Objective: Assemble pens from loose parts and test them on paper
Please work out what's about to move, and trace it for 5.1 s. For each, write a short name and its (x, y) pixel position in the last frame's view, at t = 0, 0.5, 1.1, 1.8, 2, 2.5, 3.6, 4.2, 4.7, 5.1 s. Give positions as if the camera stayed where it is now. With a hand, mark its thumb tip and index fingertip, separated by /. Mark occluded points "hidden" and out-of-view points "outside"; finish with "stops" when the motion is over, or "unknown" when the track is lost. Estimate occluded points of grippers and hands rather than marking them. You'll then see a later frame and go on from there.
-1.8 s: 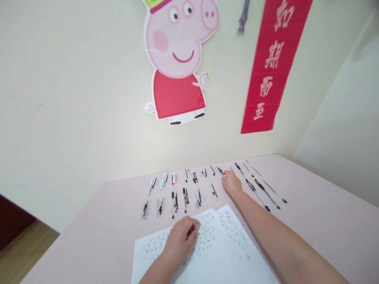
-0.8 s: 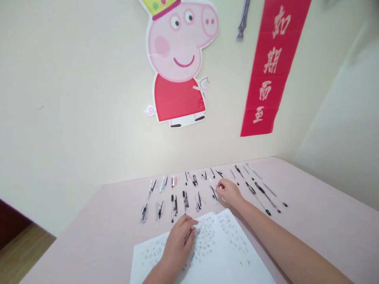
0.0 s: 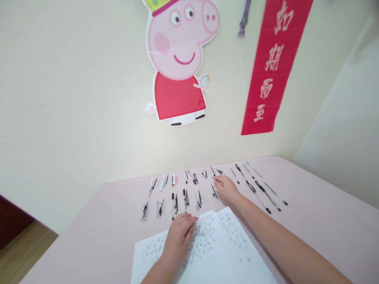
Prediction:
black ink refill: (219, 171) (218, 171) (221, 184) (221, 188) stops
small white pen plunger: hidden hidden hidden hidden hidden hidden hidden (217, 192) (199, 215) (195, 219)
right hand: (215, 182)/(211, 181) (221, 176)/(216, 171) (227, 191)/(220, 184) (229, 193)/(221, 183) (228, 192)/(223, 187) (228, 191)/(223, 190) (228, 192)/(228, 195) (215, 195)/(215, 197) (204, 215)/(199, 217) (201, 219)/(200, 221)

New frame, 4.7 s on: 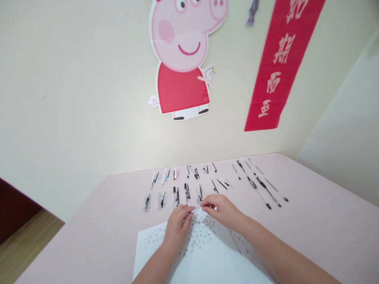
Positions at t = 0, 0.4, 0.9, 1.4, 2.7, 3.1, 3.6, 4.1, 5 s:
short black pen piece: (226, 184) (226, 184) (226, 184) hidden (206, 195) (199, 206) (197, 208) hidden hidden
right hand: (205, 208)/(200, 210) (202, 212)/(201, 213) (200, 212)/(202, 214) (218, 189)/(215, 188) (210, 196)/(206, 197) (204, 207)/(200, 209) (201, 208)/(199, 209) (204, 201)/(203, 202) (229, 188)/(226, 186)

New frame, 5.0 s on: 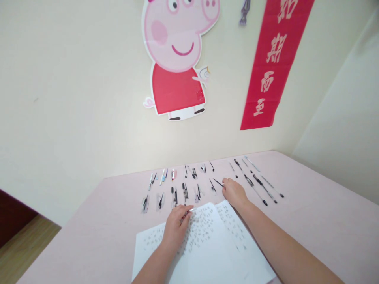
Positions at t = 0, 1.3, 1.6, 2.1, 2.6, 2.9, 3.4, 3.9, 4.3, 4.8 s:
black ink refill: (219, 182) (205, 192) (204, 194) (196, 203) (192, 203) stops
right hand: (226, 187)/(223, 185) (199, 196)/(202, 196) (198, 199)/(197, 199) (194, 207)/(192, 209) (199, 205)/(194, 203) (219, 186)/(213, 182) (224, 184)/(221, 179) (223, 185)/(217, 181) (220, 185)/(216, 183) (217, 184)/(214, 183)

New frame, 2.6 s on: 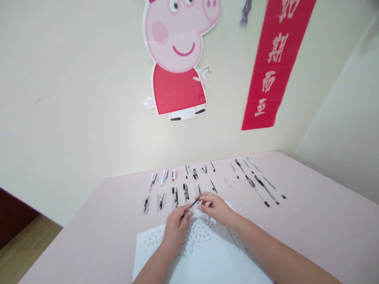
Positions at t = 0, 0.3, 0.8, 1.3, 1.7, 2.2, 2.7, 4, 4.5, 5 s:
small pen spring: hidden hidden hidden hidden hidden (217, 186) (205, 191) (201, 196) (200, 198) hidden
right hand: (200, 206)/(195, 204) (220, 186)/(214, 183) (225, 185)/(222, 179) (224, 186)/(218, 182) (221, 186)/(217, 184) (219, 185)/(215, 184) (206, 191)/(208, 189) (204, 196)/(203, 194) (204, 198)/(202, 195) (224, 187)/(222, 181)

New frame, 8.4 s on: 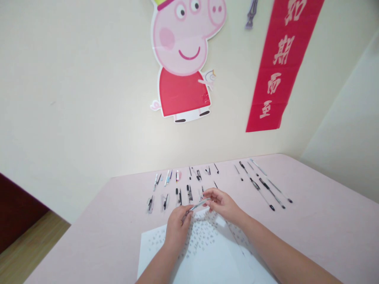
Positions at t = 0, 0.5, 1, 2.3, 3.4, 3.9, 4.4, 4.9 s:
left hand: (191, 213)/(194, 207) (191, 213)/(195, 207) (191, 213)/(195, 207) (192, 213)/(195, 208) (192, 213)/(195, 208) (193, 213)/(196, 208) (194, 214)/(197, 210) (197, 215)/(200, 217)
right hand: (204, 203)/(203, 196) (205, 202)/(207, 202) (207, 198)/(211, 209) (207, 199)/(211, 211) (207, 199)/(211, 212) (208, 200)/(210, 208) (207, 200)/(210, 208) (207, 201)/(201, 200)

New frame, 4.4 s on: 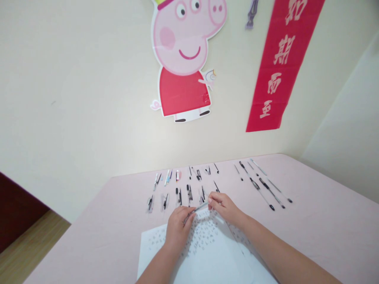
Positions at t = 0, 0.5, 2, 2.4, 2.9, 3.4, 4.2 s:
clear pen barrel: (189, 215) (191, 216) (193, 214) (195, 215) (209, 211) (247, 194) (233, 220)
gray pen grip section: (202, 206) (202, 205) (199, 202) (199, 205) (212, 198) (231, 201) (224, 231)
left hand: (194, 214)/(197, 210) (197, 215)/(200, 217) (196, 214)/(199, 216) (198, 215)/(200, 220) (196, 214)/(201, 218) (199, 220)/(204, 220) (216, 263)/(217, 230)
right hand: (207, 200)/(209, 208) (207, 200)/(201, 199) (205, 198)/(200, 194) (207, 208)/(195, 198) (211, 199)/(209, 194) (226, 201)/(222, 203) (222, 238)/(218, 238)

